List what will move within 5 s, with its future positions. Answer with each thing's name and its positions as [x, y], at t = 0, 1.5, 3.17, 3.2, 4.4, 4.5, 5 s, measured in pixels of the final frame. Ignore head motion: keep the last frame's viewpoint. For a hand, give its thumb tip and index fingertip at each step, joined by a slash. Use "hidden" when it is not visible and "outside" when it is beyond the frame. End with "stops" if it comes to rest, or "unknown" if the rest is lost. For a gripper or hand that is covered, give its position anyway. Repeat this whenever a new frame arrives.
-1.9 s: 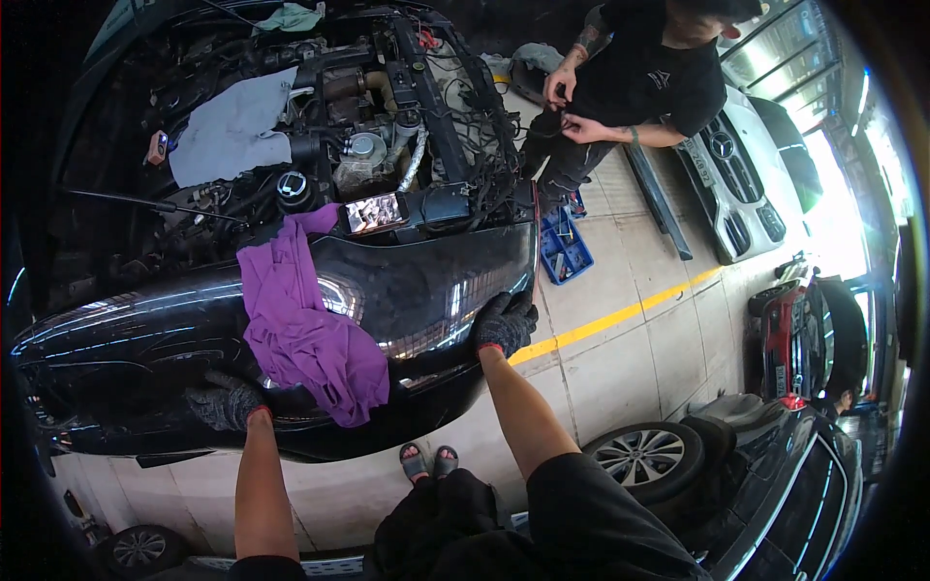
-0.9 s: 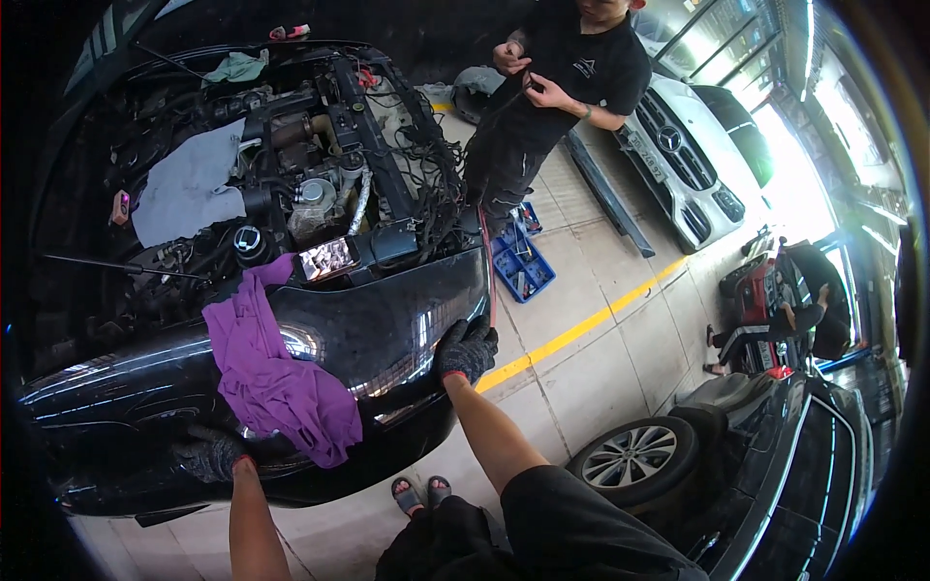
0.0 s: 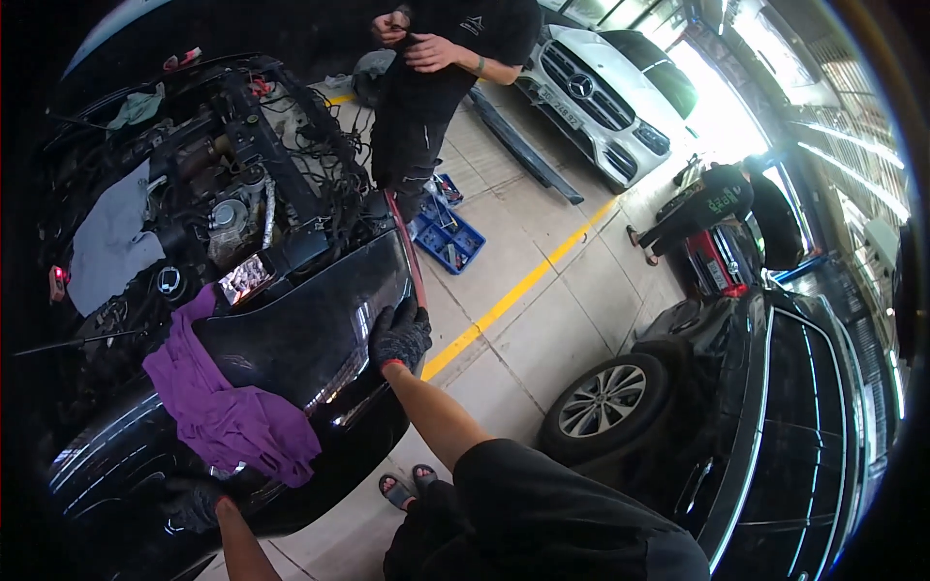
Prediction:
left hand: [171, 463]/[161, 484] [170, 479]/[164, 504] stops

